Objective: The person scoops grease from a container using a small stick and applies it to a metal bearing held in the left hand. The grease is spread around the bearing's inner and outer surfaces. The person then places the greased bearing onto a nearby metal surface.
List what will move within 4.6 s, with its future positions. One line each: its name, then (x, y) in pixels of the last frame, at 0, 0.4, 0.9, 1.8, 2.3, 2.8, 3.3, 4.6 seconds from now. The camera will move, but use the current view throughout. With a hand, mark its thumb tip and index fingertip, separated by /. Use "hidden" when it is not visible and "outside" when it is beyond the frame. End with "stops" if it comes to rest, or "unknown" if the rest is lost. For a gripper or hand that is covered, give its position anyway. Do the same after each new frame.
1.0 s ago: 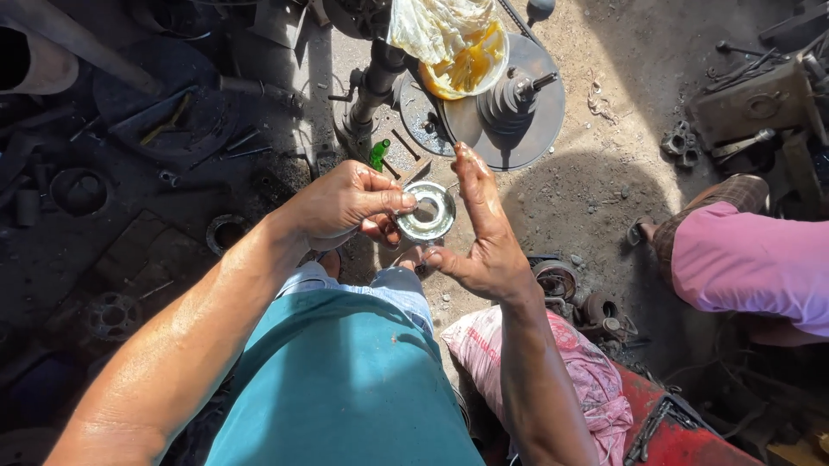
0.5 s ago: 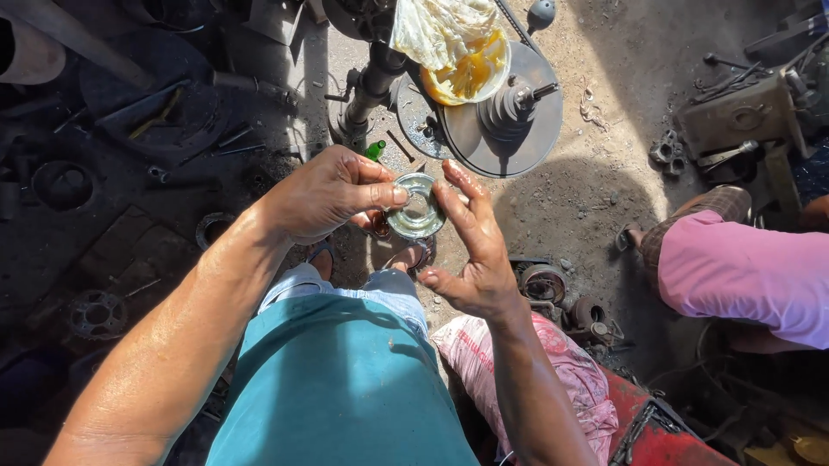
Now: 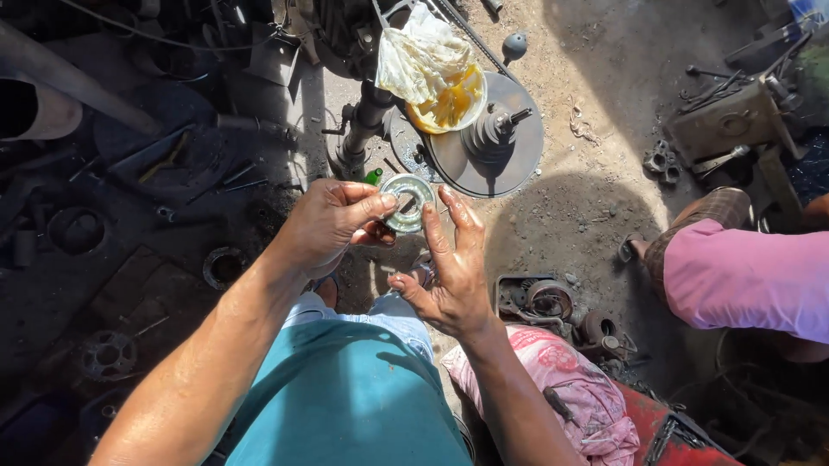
round metal bearing: (405, 203) (329, 197) (322, 290) outside outside outside outside outside
left hand: (401, 199)/(400, 209) (322, 201)/(328, 215) (317, 306)/(326, 312) outside outside outside outside outside
right hand: (390, 280)/(426, 206) (375, 262)/(373, 210) (366, 317)/(350, 274) outside outside outside outside outside

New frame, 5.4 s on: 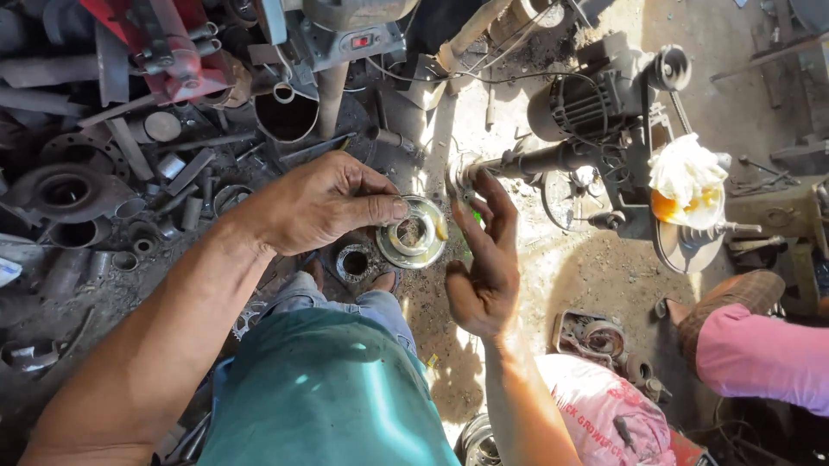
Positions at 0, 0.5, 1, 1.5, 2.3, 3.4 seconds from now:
round metal bearing: (412, 232) (414, 229) (413, 189) (441, 151) (424, 211) (374, 174)
left hand: (399, 203)/(412, 218) (411, 205)/(413, 222) (403, 179)/(402, 193) (433, 164)/(427, 162) (416, 202)/(411, 217) (359, 172)/(358, 179)
right hand: (452, 266)/(450, 204) (447, 275)/(436, 230) (429, 249)/(430, 207) (478, 170)/(476, 141) (475, 211)/(464, 172) (475, 254)/(486, 220)

